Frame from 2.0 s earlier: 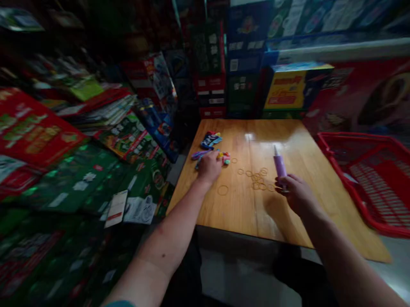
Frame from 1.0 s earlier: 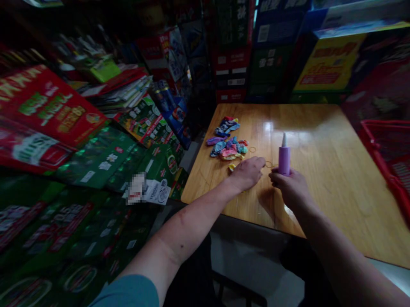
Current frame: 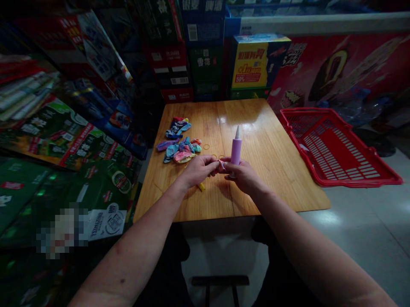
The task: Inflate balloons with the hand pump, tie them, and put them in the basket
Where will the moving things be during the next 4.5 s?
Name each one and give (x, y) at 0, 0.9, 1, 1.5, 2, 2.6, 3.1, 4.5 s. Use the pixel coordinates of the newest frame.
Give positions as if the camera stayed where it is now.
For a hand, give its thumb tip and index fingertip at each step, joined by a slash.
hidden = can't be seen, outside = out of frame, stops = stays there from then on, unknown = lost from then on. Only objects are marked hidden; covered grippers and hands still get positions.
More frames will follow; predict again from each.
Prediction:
purple hand pump: (236, 153) (231, 155) (231, 155) (229, 154) (220, 167) (220, 167) (221, 166) (207, 143)
pink printed balloon: (220, 165) (220, 174) (220, 173) (199, 151) (196, 148) (200, 152) (201, 152) (178, 140)
left hand: (221, 163)/(222, 169) (226, 165)/(225, 171) (226, 166)/(225, 170) (200, 148)/(199, 148) (198, 146)/(195, 146) (205, 150)/(203, 150) (207, 153)/(207, 152) (191, 139)/(188, 137)
right hand: (223, 163)/(222, 161) (222, 168)/(222, 165) (223, 168)/(222, 164) (227, 163)/(229, 165) (221, 175)/(223, 177) (220, 175)/(222, 179) (220, 175)/(220, 179) (252, 147)/(249, 150)

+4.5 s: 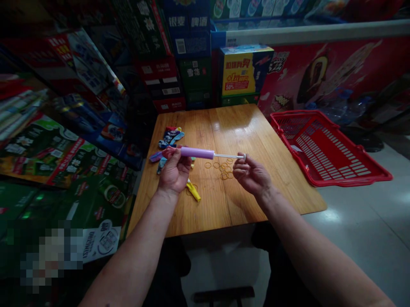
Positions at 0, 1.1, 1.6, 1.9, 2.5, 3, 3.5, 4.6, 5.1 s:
purple hand pump: (197, 153) (210, 160) (199, 156) (209, 162) (213, 163) (202, 155) (205, 158) (213, 162) (213, 163)
pink printed balloon: (168, 153) (170, 157) (156, 153) (168, 157) (175, 158) (164, 153) (168, 156) (173, 158) (173, 161)
left hand: (182, 151)/(178, 149) (196, 160)/(195, 154) (182, 154)/(184, 150) (193, 160)/(196, 154) (196, 162)/(199, 156) (186, 154)/(189, 149) (188, 156)/(190, 152) (193, 160)/(197, 155) (197, 164)/(201, 160)
right hand: (243, 154)/(240, 157) (231, 162)/(231, 161) (240, 157)/(241, 153) (230, 163)/(229, 159) (234, 164)/(233, 160) (245, 156)/(246, 152) (242, 159)/(243, 154) (237, 162)/(238, 158) (232, 164)/(232, 160)

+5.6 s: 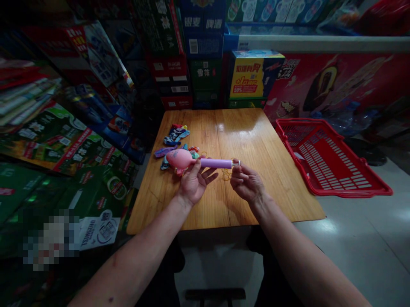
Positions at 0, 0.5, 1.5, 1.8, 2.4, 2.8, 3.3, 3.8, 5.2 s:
purple hand pump: (216, 163) (213, 154) (209, 152) (217, 158) (216, 159) (217, 161) (213, 156) (210, 151) (216, 159)
pink printed balloon: (179, 159) (179, 153) (173, 147) (183, 153) (184, 150) (183, 152) (177, 149) (173, 144) (179, 151)
left hand: (198, 160)/(201, 156) (199, 152)/(201, 150) (194, 150)/(197, 148) (204, 155)/(206, 154) (203, 156)/(206, 155) (202, 155)/(204, 154) (198, 152)/(201, 149) (195, 147)/(199, 145) (200, 154)/(204, 152)
right hand: (240, 163)/(240, 160) (244, 155)/(245, 153) (251, 154)/(252, 152) (235, 159)/(235, 157) (235, 163)/(235, 159) (238, 161)/(239, 159) (242, 158)/(243, 155) (247, 154)/(248, 151) (238, 159)/(239, 158)

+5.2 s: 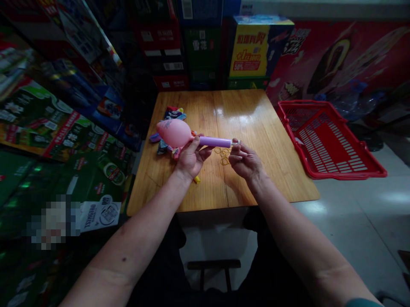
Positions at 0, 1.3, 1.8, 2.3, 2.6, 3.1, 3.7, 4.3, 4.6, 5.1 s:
purple hand pump: (215, 142) (204, 133) (202, 134) (206, 136) (212, 143) (214, 143) (214, 141) (212, 142) (209, 141) (208, 141)
pink printed balloon: (175, 133) (162, 124) (158, 126) (164, 126) (174, 134) (176, 132) (170, 131) (164, 130) (163, 127) (171, 127)
left hand: (198, 137)/(202, 135) (189, 131)/(193, 129) (186, 130)/(191, 129) (188, 131)/(192, 130) (197, 139)/(201, 137) (199, 138)/(201, 135) (195, 135)/(199, 133) (197, 137)/(199, 132) (193, 135)/(194, 133) (190, 134)/(195, 131)
right hand: (238, 142)/(239, 140) (247, 138)/(248, 133) (246, 138)/(246, 135) (245, 137)/(245, 135) (232, 143)/(232, 142) (234, 143)/(234, 141) (236, 141)/(237, 139) (233, 146)/(233, 144) stops

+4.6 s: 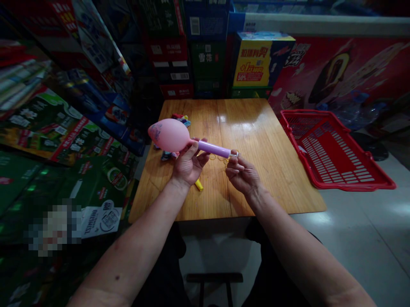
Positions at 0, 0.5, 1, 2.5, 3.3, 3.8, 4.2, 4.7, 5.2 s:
purple hand pump: (214, 149) (212, 149) (203, 143) (215, 149) (212, 144) (210, 143) (217, 150) stops
left hand: (198, 143)/(199, 140) (196, 142)/(200, 139) (187, 137)/(192, 135) (199, 144)/(204, 141) (195, 140)/(200, 135) (193, 140)/(198, 137) (199, 144)/(203, 142) (201, 146)/(205, 143) (202, 146)/(207, 144)
right hand: (235, 155)/(235, 153) (235, 153)/(234, 152) (245, 150)/(246, 147) (237, 153)/(239, 149) (249, 150)/(251, 147) (251, 149)/(253, 145) (245, 152)/(248, 149) (242, 153)/(244, 150) (238, 155)/(240, 153)

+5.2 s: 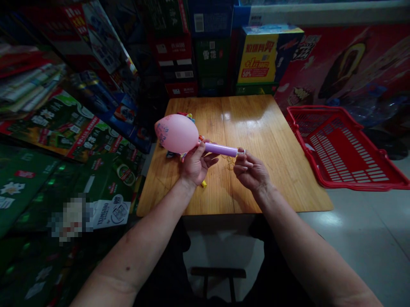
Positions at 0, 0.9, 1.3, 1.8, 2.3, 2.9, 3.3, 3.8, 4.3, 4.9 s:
purple hand pump: (221, 149) (216, 148) (210, 143) (213, 143) (219, 145) (212, 141) (221, 147) (222, 150) (219, 150) (221, 145)
pink printed balloon: (177, 134) (172, 137) (167, 129) (170, 131) (176, 128) (165, 130) (173, 134) (175, 137) (174, 136) (181, 131)
left hand: (204, 143)/(210, 141) (198, 141)/(202, 139) (194, 138)/(199, 136) (196, 138)/(200, 137) (201, 139)/(205, 137) (196, 136)/(200, 135) (203, 141)/(207, 139) (203, 145)/(207, 142) (204, 144)/(207, 143) (205, 140)/(207, 139)
right hand: (241, 153)/(242, 150) (245, 151)/(246, 149) (253, 147)/(255, 144) (250, 147)/(251, 145) (249, 146)/(249, 145) (256, 144)/(257, 143) (246, 149)/(248, 145) (244, 152)/(245, 150) (239, 153)/(239, 151) (244, 145)/(245, 143)

